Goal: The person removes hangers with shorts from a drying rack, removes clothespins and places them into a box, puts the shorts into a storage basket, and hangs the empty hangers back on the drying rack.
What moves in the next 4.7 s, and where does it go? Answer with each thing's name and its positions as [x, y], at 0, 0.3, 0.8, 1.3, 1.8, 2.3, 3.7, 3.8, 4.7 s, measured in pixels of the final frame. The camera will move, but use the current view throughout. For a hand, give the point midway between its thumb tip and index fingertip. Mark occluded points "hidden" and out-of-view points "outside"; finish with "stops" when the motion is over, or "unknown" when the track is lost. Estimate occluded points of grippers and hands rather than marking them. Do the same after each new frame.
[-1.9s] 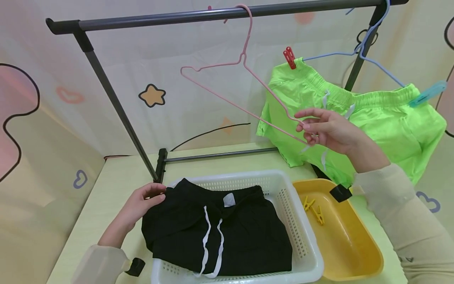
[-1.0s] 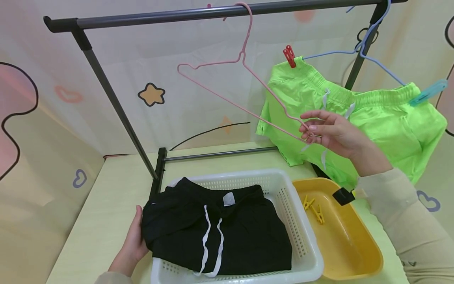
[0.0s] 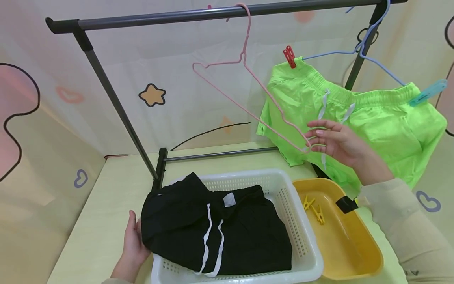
black shorts with white drawstring: [219, 228] [219, 227] [224, 227] [229, 228] [233, 231] stops
left hand: [151, 205] [149, 199] [168, 193] [196, 203] [211, 221] [217, 236] [205, 211] [203, 210] [195, 207]
right hand: [309, 131] [311, 133] [311, 133] [311, 135] [312, 136] [311, 136] [328, 126] [330, 123] [355, 91]

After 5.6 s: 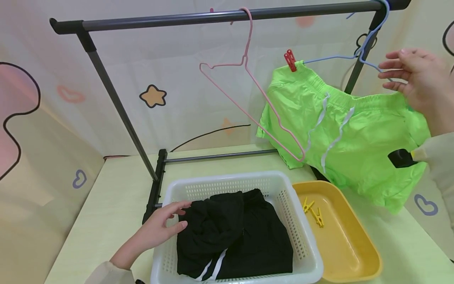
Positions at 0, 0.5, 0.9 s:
right hand: [383, 60] [377, 61] [368, 69]

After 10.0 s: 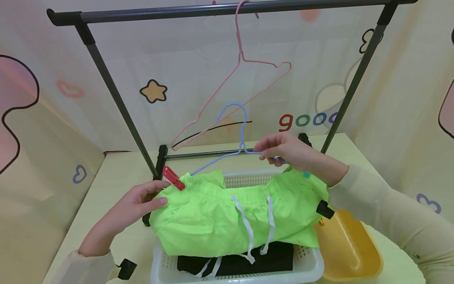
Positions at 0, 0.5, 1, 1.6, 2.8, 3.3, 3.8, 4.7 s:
neon green shorts: [238, 217] [238, 223] [237, 225] stops
blue wire hanger: [243, 151] [243, 160] [244, 171] [241, 174] [235, 176] stops
red clothespin: [174, 178] [179, 187] [180, 194] [180, 198] [175, 199] stops
light blue clothespin: [306, 174] [306, 181] [302, 190] [300, 192] [299, 187] [296, 188] stops
left hand: [177, 190] [185, 195] [184, 201] [184, 206] [182, 206] [180, 207] stops
right hand: [259, 152] [258, 161] [258, 172] [261, 176] [279, 171] [286, 175] [289, 178] [293, 178]

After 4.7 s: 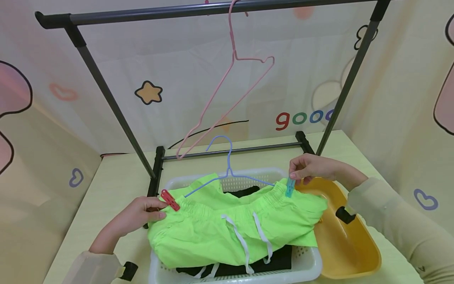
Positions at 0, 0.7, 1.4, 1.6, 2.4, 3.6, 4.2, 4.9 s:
light blue clothespin: [290, 186] [302, 180] [318, 179] [321, 180] [325, 191] [323, 223] [322, 232] [324, 239]
right hand: [289, 176] [301, 171] [315, 168] [316, 170] [317, 183] [312, 203] [314, 218] [315, 226]

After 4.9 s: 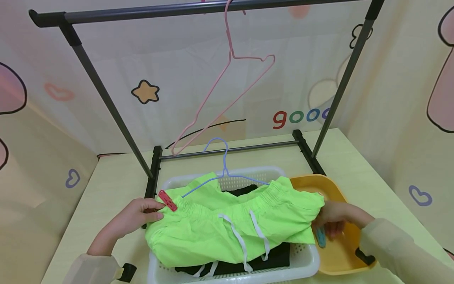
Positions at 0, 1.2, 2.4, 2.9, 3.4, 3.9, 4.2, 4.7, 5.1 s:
right hand: [312, 224] [314, 225] [315, 208] [315, 195] [312, 182] [305, 173] [298, 171] [287, 171] [275, 173]

